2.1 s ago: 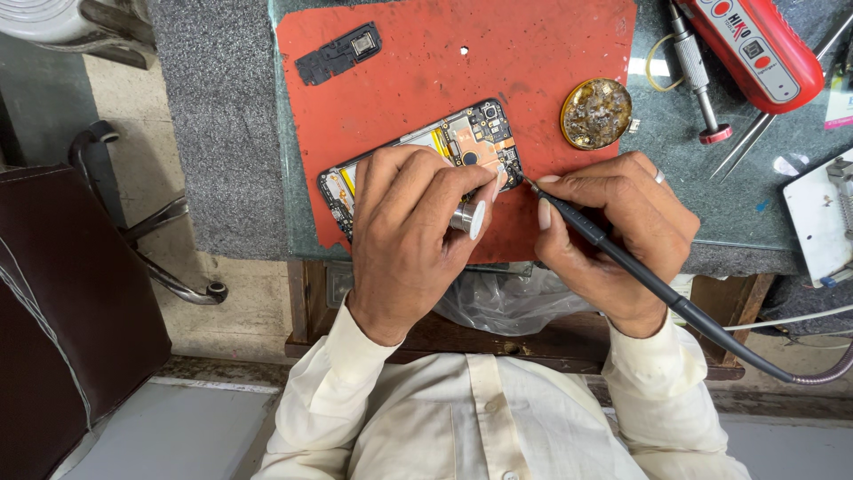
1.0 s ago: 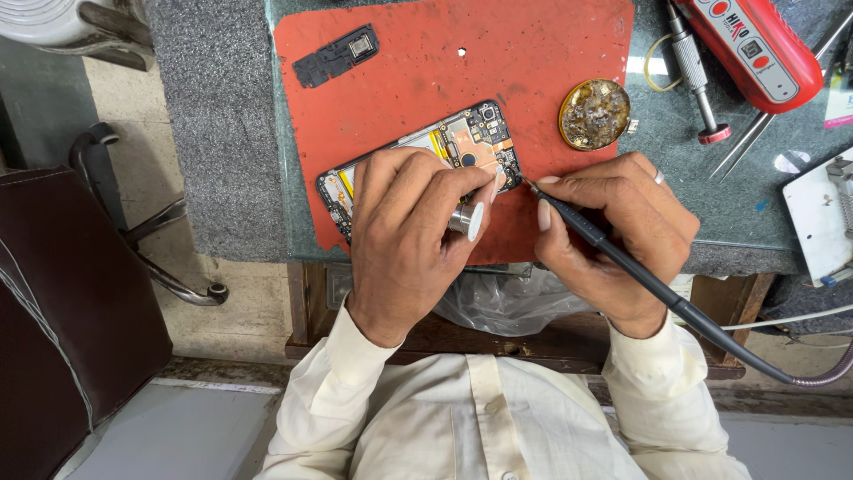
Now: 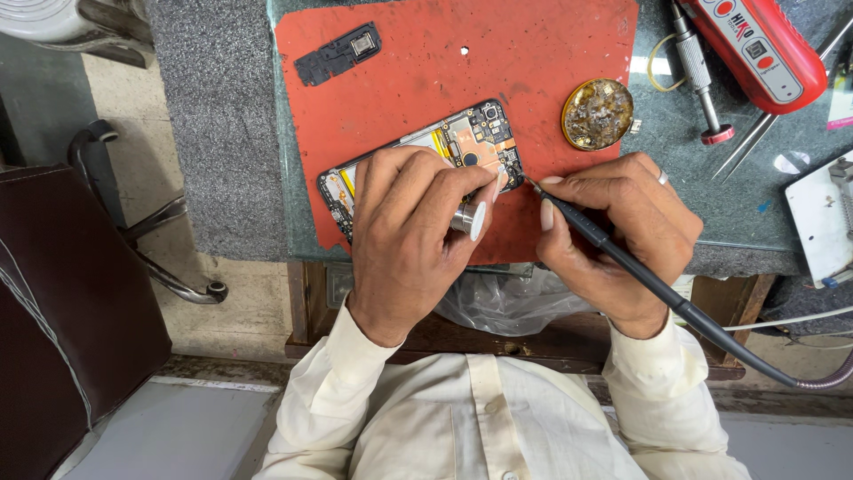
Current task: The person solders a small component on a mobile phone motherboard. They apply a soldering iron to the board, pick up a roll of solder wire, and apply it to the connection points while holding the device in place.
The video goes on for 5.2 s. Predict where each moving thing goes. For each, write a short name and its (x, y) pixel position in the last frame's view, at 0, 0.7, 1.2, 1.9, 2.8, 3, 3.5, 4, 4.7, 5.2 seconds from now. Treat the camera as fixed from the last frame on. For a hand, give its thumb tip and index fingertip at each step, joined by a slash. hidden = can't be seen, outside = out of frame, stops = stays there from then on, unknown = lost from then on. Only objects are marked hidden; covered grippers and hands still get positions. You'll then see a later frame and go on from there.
black soldering iron: (640, 272) (640, 272) (644, 273) (645, 275) (642, 276) (641, 275) (640, 277) (647, 275) (691, 210) (705, 189)
right hand: (549, 198)/(564, 185) (548, 201)/(565, 185) (552, 201)/(566, 188) (554, 201)/(567, 189) (553, 205)/(568, 192) (552, 200)/(567, 188) (551, 202)/(563, 191) (558, 201)/(572, 188) (582, 186)/(583, 166) (593, 146)/(597, 146)

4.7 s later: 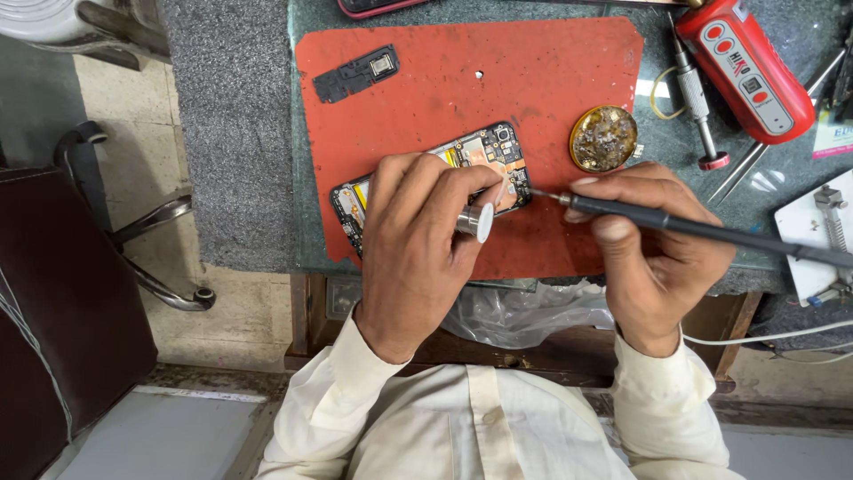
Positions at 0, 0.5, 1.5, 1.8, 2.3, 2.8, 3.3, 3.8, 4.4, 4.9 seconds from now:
black soldering iron: (700, 231) (712, 212) (684, 220) (683, 219) (680, 194) (691, 125) (678, 133) (681, 136) (680, 138) (678, 142)
right hand: (595, 205)/(594, 185) (604, 167)/(607, 166) (569, 178)/(576, 170) (568, 178)/(574, 171) (565, 170)/(568, 164) (586, 130)/(591, 139) (572, 138)/(576, 142) (572, 135)/(579, 148) stops

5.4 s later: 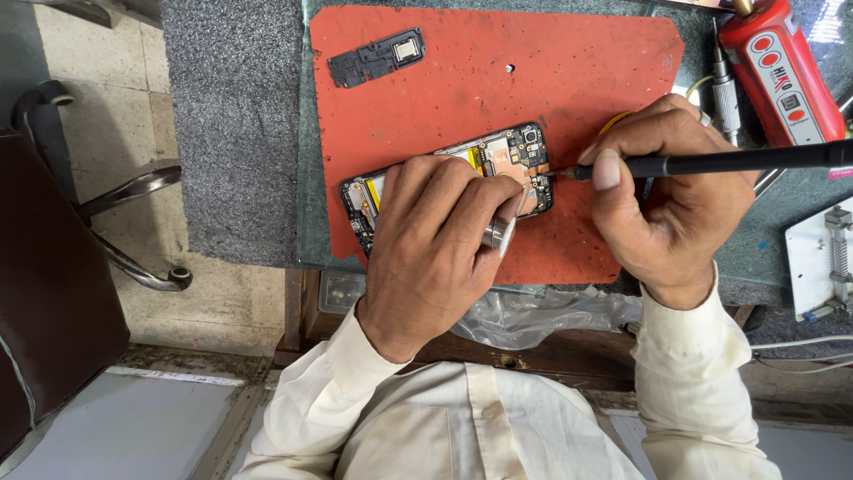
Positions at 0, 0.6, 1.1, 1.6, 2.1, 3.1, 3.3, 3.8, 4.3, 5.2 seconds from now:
black soldering iron: (716, 161) (715, 164) (714, 165) (727, 169) (733, 173) (727, 176) (736, 177) (775, 190) (835, 314) (724, 274)
white solder wire spool: (498, 235) (498, 234) (498, 234) (498, 232) (497, 232) (496, 231) (496, 232) (480, 255) (452, 358) (496, 338)
left hand: (503, 213)/(511, 194) (503, 213)/(510, 194) (502, 213)/(509, 195) (500, 213)/(510, 194) (497, 215)/(508, 197) (500, 212)/(505, 197) (500, 211)/(505, 197) (509, 201)/(501, 197) (482, 294)/(472, 306) (522, 294)/(519, 296)
right hand: (603, 150)/(608, 156) (601, 149)/(607, 155) (601, 150)/(607, 155) (611, 150)/(617, 160) (617, 150)/(623, 156) (613, 150)/(618, 158) (625, 147)/(627, 156) (681, 129)/(676, 120) (843, 246)/(837, 187) (722, 252)/(754, 160)

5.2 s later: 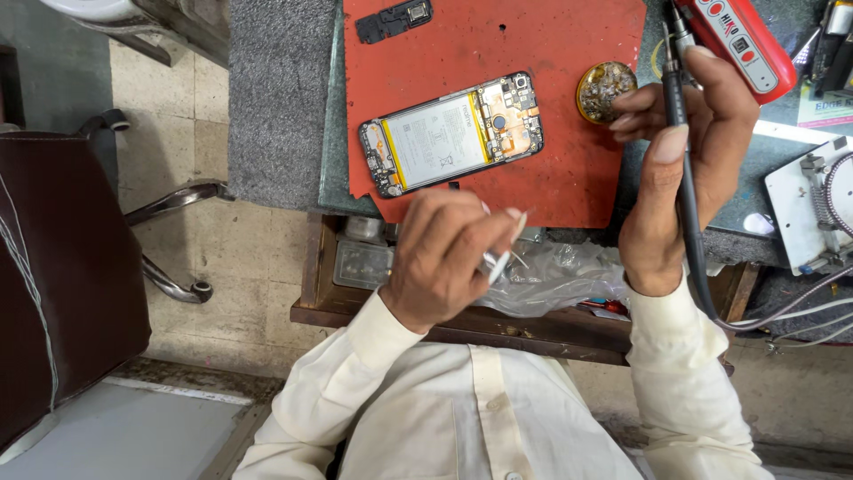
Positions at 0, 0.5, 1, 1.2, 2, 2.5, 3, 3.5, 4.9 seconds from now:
black soldering iron: (684, 173) (679, 176) (674, 153) (676, 151) (677, 159) (680, 163) (687, 166) (678, 175) (713, 182)
white solder wire spool: (492, 264) (490, 195) (495, 199) (494, 200) (496, 201) (494, 204) (496, 202) (498, 203) (537, 17)
left hand: (514, 227)/(509, 215) (511, 150)/(511, 133) (501, 158)/(516, 136) (504, 158)/(515, 135) (503, 160)/(517, 133) (498, 165)/(516, 137) (502, 165)/(517, 140) (506, 161)/(519, 136) (562, 31)/(554, 1)
right hand: (673, 141)/(693, 77) (682, 141)/(680, 83) (645, 107)/(664, 82) (645, 106)/(687, 78) (651, 99)/(679, 84) (657, 105)/(683, 89) (667, 109)/(695, 95) (643, 105)/(658, 103) (678, 103)/(691, 73)

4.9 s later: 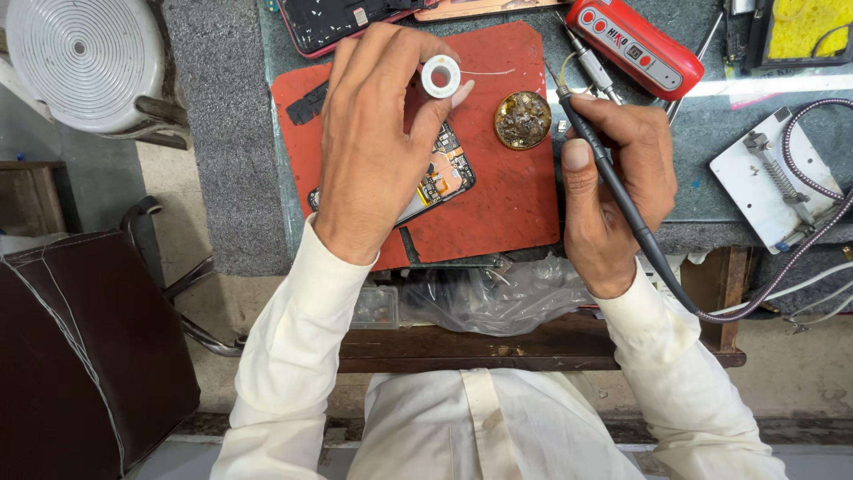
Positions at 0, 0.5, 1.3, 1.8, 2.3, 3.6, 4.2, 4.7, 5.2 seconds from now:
black soldering iron: (624, 203) (625, 200) (686, 184) (645, 196) (625, 195) (575, 260) (575, 264) (574, 262) (579, 252)
white solder wire spool: (441, 77) (436, 93) (444, 100) stops
opened smartphone: (411, 180) (411, 180) (411, 180) (411, 180) (411, 180) (404, 190) (410, 196) (441, 214) (457, 225)
left hand: (460, 89)/(439, 70) (481, 105)/(428, 69) (607, 358)/(568, 335) (595, 338)/(556, 320) (593, 338)/(556, 322) (389, 233)/(327, 189) (397, 250)/(329, 208) (439, 282)/(378, 248) (462, 298)/(401, 268)
right hand: (570, 138)/(585, 103) (574, 139)/(587, 107) (616, 139)/(624, 125) (573, 143)/(580, 132) (559, 142)/(564, 131) (510, 207)/(511, 193) (511, 203)/(511, 186) (521, 199)/(525, 186) (518, 193)/(527, 185)

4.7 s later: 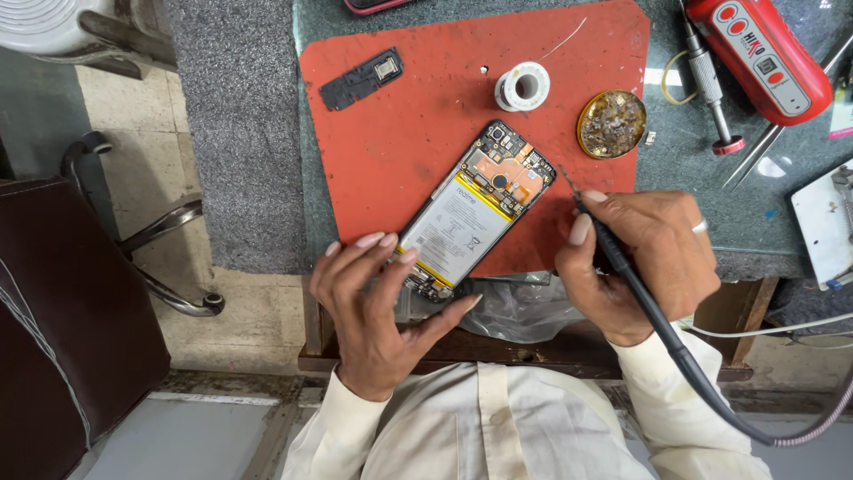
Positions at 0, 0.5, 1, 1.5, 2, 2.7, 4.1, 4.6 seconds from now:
black soldering iron: (646, 303) (656, 293) (648, 286) (645, 285) (642, 288) (642, 288) (660, 287) (715, 260)
opened smartphone: (473, 211) (488, 222) (491, 223) (490, 223) (489, 223) (488, 224) (485, 222) (507, 237)
left hand: (467, 290)/(406, 256) (488, 307)/(430, 277) (491, 306)/(432, 275) (491, 308)/(431, 275) (492, 307)/(431, 275) (490, 308)/(430, 275) (491, 305)/(429, 275) (473, 210)/(420, 149)
right hand: (585, 214)/(598, 205) (585, 209)/(598, 202) (573, 203)/(590, 196) (569, 202)/(582, 191) (569, 204)/(580, 193) (567, 204)/(578, 194) (582, 203)/(597, 199) (682, 190)/(693, 174)

